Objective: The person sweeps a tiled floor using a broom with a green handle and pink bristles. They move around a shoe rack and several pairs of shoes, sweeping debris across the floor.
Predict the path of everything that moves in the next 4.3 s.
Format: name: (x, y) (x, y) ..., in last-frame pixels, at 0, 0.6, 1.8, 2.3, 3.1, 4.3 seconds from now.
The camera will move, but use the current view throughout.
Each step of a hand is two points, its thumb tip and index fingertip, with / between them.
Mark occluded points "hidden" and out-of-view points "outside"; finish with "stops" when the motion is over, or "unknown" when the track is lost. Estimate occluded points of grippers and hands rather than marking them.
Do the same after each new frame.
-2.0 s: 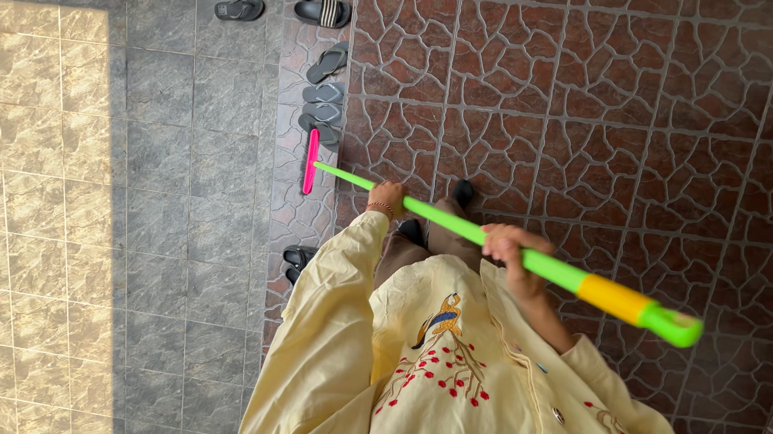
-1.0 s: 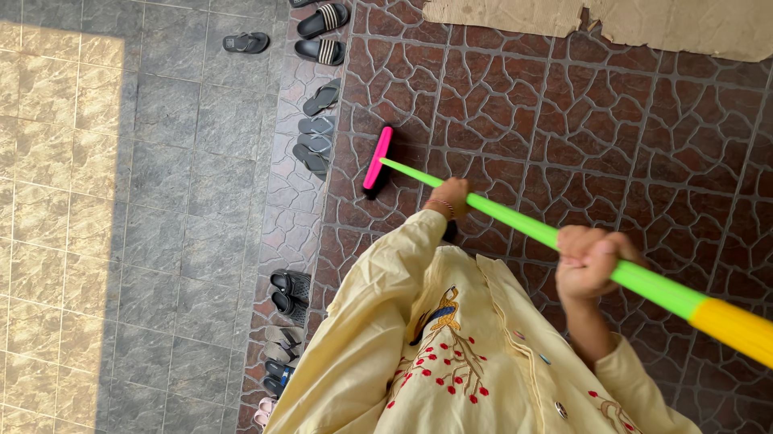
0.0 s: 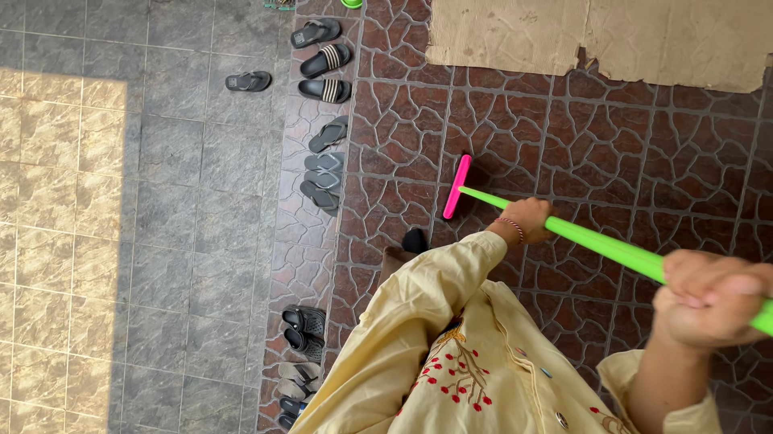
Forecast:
broom with green handle and pink head: (580, 234) (436, 224) (559, 223) (467, 220) (587, 229) (520, 208)
left hand: (557, 233)/(552, 220) (402, 212)/(399, 205) (541, 224)/(543, 210) (433, 209)/(427, 200) (567, 232)/(563, 216) (490, 212)/(473, 194)
right hand: (736, 275)/(715, 293) (483, 233)/(479, 252) (699, 262)/(686, 288) (526, 227)/(517, 245) (769, 285)/(746, 310) (684, 231)/(659, 251)

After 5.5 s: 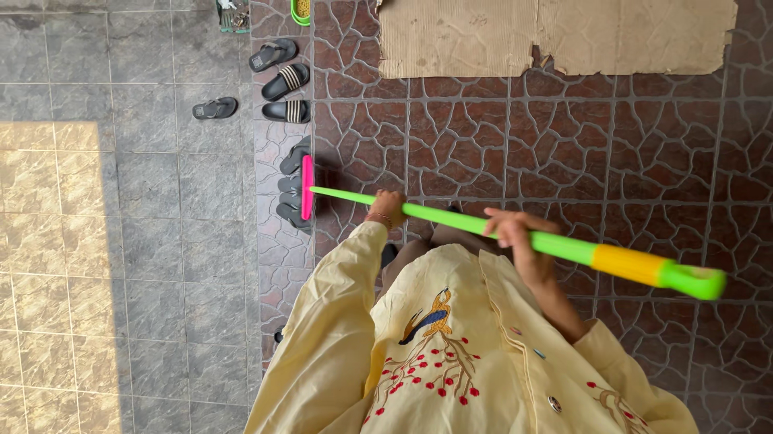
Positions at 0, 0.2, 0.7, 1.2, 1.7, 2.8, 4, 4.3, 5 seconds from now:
broom with green handle and pink head: (453, 219) (523, 202) (593, 177) (496, 187) (469, 149) (414, 89) (418, 25) outside outside
left hand: (409, 213)/(402, 206) (482, 202)/(470, 191) (550, 180)/(548, 167) (450, 184)/(447, 180) (415, 163)/(408, 159) (387, 108)/(383, 102) (392, 66)/(390, 66) (425, 8)/(410, 12) outside
right hand: (512, 221)/(502, 240) (660, 204)/(652, 233) (759, 179)/(744, 193) (570, 182)/(571, 201) (554, 118)/(542, 144) (444, 34)/(447, 63) outside outside outside

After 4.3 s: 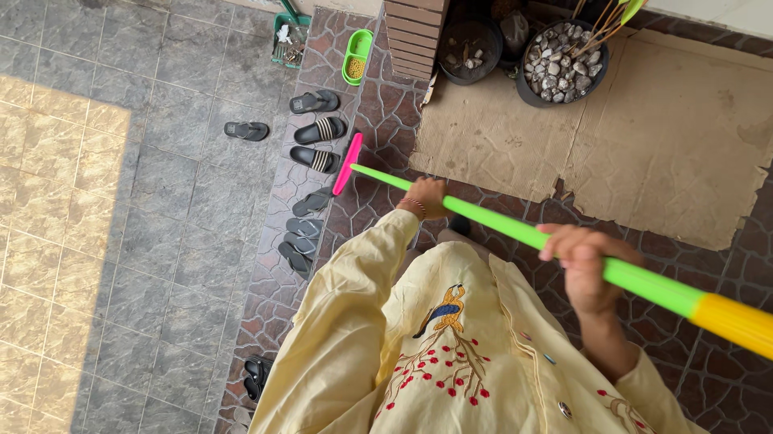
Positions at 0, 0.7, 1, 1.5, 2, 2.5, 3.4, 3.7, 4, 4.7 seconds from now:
broom with green handle and pink head: (493, 219) (532, 171) (451, 142) (510, 109) (425, 87) (485, 80) (525, 18) (479, 40) (477, 32) (457, 67)
left hand: (454, 209)/(440, 203) (483, 167)/(483, 158) (419, 148)/(415, 140) (481, 135)/(478, 126) (394, 101)/(393, 96) (462, 105)/(462, 98) (491, 65)/(481, 63) (445, 74)/(443, 69) (427, 77)/(416, 78) (432, 100)/(427, 99)
right hand: (587, 250)/(573, 265) (616, 165)/(608, 185) (501, 116)/(498, 139) (690, 71)/(650, 101) (461, 44)/(455, 69) (579, 25)/(568, 57) outside outside outside outside/(515, 14)

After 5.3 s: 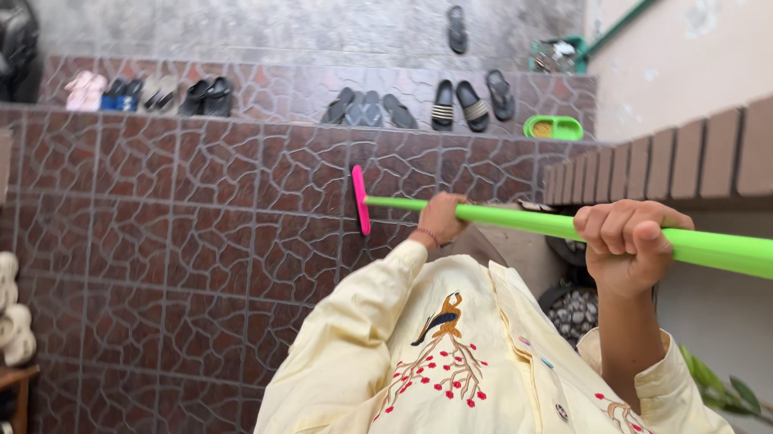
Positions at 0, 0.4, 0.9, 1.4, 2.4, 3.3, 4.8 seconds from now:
broom with green handle and pink head: (507, 218) (381, 280) (389, 231) (402, 166) (395, 215) (379, 140) (303, 304)
left hand: (470, 219)/(465, 211) (374, 291)/(371, 294) (383, 235)/(380, 237) (422, 146)/(411, 152) (398, 228)/(395, 235) (384, 143)/(379, 156) (331, 278)/(320, 273)
right hand: (648, 229)/(633, 250) (390, 260)/(404, 275) (378, 223)/(412, 225) (383, 225)/(410, 203) (381, 204)/(406, 195) (369, 125)/(402, 117) (300, 377)/(313, 361)

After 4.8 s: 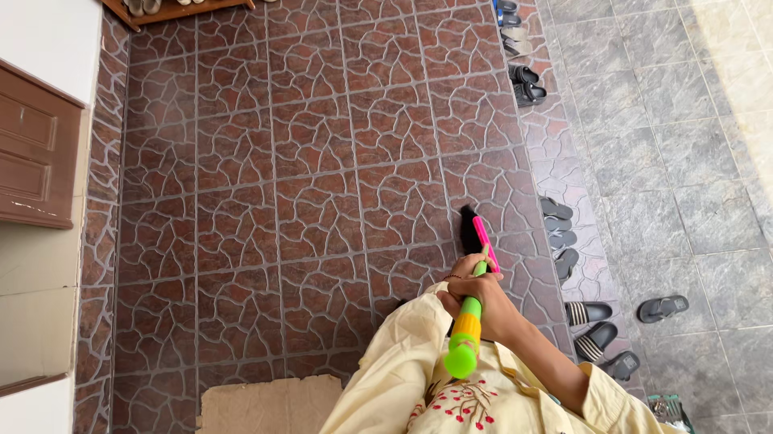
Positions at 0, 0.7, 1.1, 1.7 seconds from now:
broom with green handle and pink head: (479, 271) (520, 264) (478, 275) (509, 247)
left hand: (488, 282)/(488, 269) (532, 273)/(526, 262) (466, 282)/(457, 279) (505, 253)/(501, 250)
right hand: (443, 298)/(462, 307) (508, 277)/(525, 289) (528, 247)/(548, 283) (521, 233)/(538, 257)

